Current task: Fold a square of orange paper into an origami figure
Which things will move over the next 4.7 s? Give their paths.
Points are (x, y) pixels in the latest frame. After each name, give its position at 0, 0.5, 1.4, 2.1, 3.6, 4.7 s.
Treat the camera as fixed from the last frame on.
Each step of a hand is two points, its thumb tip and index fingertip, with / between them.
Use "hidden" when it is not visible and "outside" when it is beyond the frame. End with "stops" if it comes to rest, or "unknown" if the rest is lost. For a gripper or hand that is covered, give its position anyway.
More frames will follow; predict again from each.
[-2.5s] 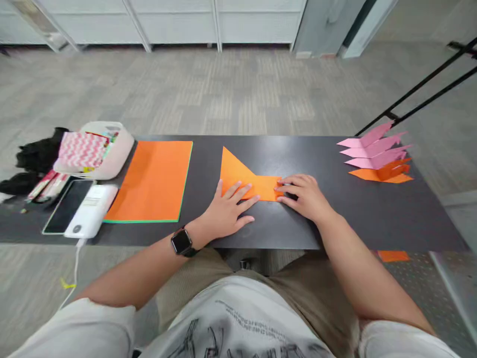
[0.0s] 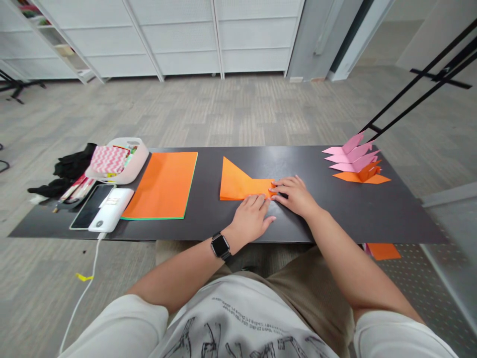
left hand: (274, 218)/(269, 201) (248, 213)/(248, 199) (215, 206)/(218, 199) (272, 216)/(266, 201) (223, 208)/(220, 202) (243, 183)/(241, 185)
right hand: (273, 196)/(269, 193) (274, 196)/(269, 192) (273, 196)/(270, 193) (273, 196)/(270, 192) (273, 196)/(270, 193) (272, 185)/(269, 174)

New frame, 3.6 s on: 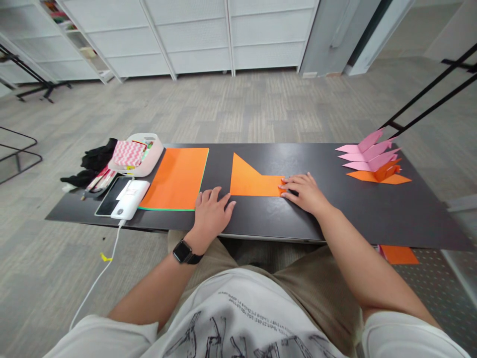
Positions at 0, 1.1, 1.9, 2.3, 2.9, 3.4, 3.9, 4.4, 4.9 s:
orange origami paper square: (252, 181) (261, 180) (255, 147) (247, 151) (243, 154) (248, 156) (256, 149) (267, 145) (274, 143)
left hand: (233, 203)/(230, 197) (253, 178)/(251, 180) (255, 127)/(255, 131) (246, 132)/(247, 135) (246, 135)/(247, 137) (245, 138)/(247, 139) (244, 135)/(246, 137) (241, 132)/(243, 134) (229, 126)/(231, 127)
right hand: (282, 193)/(279, 189) (282, 181)/(280, 170) (266, 125)/(263, 134) (256, 131)/(254, 137) (257, 135)/(255, 138) (257, 135)/(257, 140) (267, 128)/(268, 134) (283, 120)/(285, 128) (295, 117)/(298, 124)

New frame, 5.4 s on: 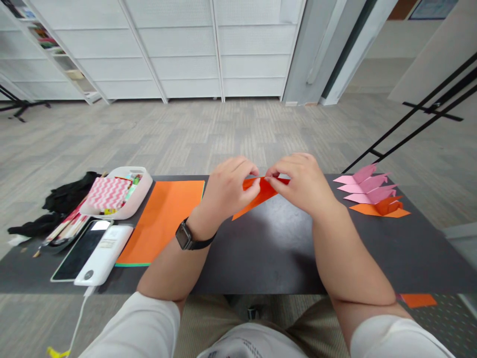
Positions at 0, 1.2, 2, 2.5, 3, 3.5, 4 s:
orange origami paper square: (259, 195) (260, 202) (281, 189) (269, 190) (248, 206) (251, 211) (250, 214)
left hand: (254, 180)/(255, 180) (254, 180)/(255, 183) (240, 172)/(243, 176) (248, 174)/(247, 167) (248, 184)/(246, 188) (251, 186)/(250, 191) (249, 187)/(249, 192)
right hand: (271, 177)/(269, 182) (270, 178)/(269, 183) (302, 165)/(301, 170) (287, 169)/(287, 173) (266, 182)/(262, 180) (266, 185)/(264, 187) (268, 189)/(266, 191)

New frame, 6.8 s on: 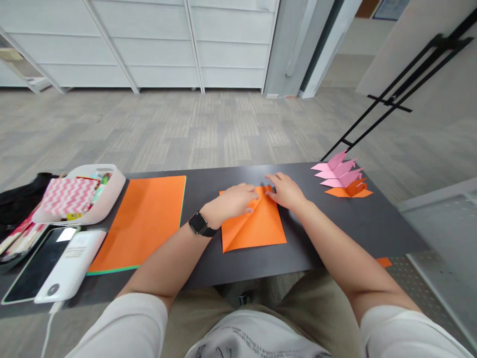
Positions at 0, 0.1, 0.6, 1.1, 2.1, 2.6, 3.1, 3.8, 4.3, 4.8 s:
orange origami paper square: (253, 220) (254, 221) (253, 220) (248, 221) (240, 196) (238, 191) (239, 194) (238, 194) (231, 189) (226, 187)
left hand: (251, 209)/(257, 201) (251, 218)/(260, 208) (237, 243)/(252, 216) (246, 196)/(243, 189) (230, 180)/(229, 183) (228, 177)/(229, 181) (231, 178)/(231, 183) (227, 177)/(227, 183) (216, 174)/(218, 180) (210, 172)/(210, 177)
right hand: (268, 193)/(265, 178) (267, 195)/(263, 186) (265, 202)/(262, 195) (265, 205)/(260, 197) (266, 172)/(267, 175) (250, 175)/(248, 176) (249, 177)/(248, 178) (254, 178)/(252, 178) (258, 174)/(257, 174) (262, 173)/(261, 174)

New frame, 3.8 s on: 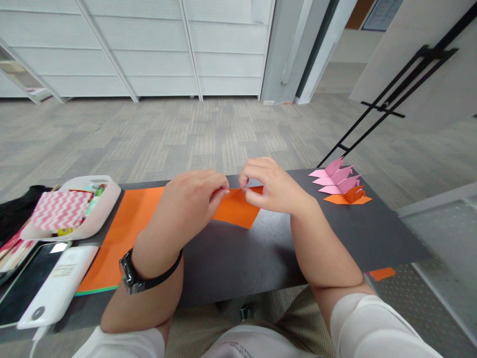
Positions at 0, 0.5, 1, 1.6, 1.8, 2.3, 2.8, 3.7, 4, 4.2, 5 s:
orange origami paper square: (233, 208) (226, 202) (221, 200) (218, 201) (216, 200) (228, 208) (227, 211) (221, 205) (220, 202) (219, 199) (235, 205)
left hand: (222, 190)/(223, 196) (211, 187)/(213, 193) (204, 186)/(205, 191) (200, 185)/(202, 190) (196, 184)/(199, 188) (213, 191)/(215, 197) (216, 192)/(217, 199) (205, 187)/(208, 192) (201, 185)/(204, 191) (198, 184)/(200, 191) (213, 184)/(218, 177)
right hand: (249, 191)/(247, 191) (254, 187)/(253, 187) (258, 185)/(257, 186) (262, 184)/(260, 184) (267, 181)/(266, 182) (249, 187)/(248, 188) (244, 193)/(242, 195) (253, 184)/(252, 186) (259, 182)/(257, 183) (260, 181)/(258, 182) (244, 180)/(245, 185)

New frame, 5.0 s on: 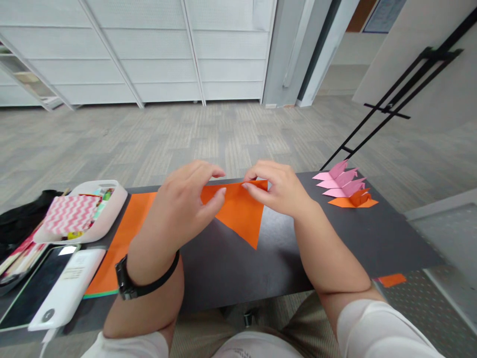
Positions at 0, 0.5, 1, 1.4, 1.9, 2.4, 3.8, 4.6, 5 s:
orange origami paper square: (240, 209) (247, 212) (263, 202) (275, 194) (281, 186) (278, 190) (304, 203) (300, 226) (278, 240)
left hand: (219, 189)/(223, 181) (227, 193)/(228, 197) (222, 191)/(225, 194) (218, 190)/(222, 194) (200, 180)/(202, 181) (212, 180)/(214, 182) (298, 275)/(303, 234) (275, 248)/(273, 244) (264, 273)/(260, 275)
right hand: (248, 184)/(249, 189) (245, 190)/(247, 196) (268, 177)/(271, 183) (287, 167)/(293, 170) (306, 155)/(312, 156) (296, 162)/(301, 165) (330, 164)/(327, 153) (328, 231)/(322, 213) (302, 225)/(305, 209)

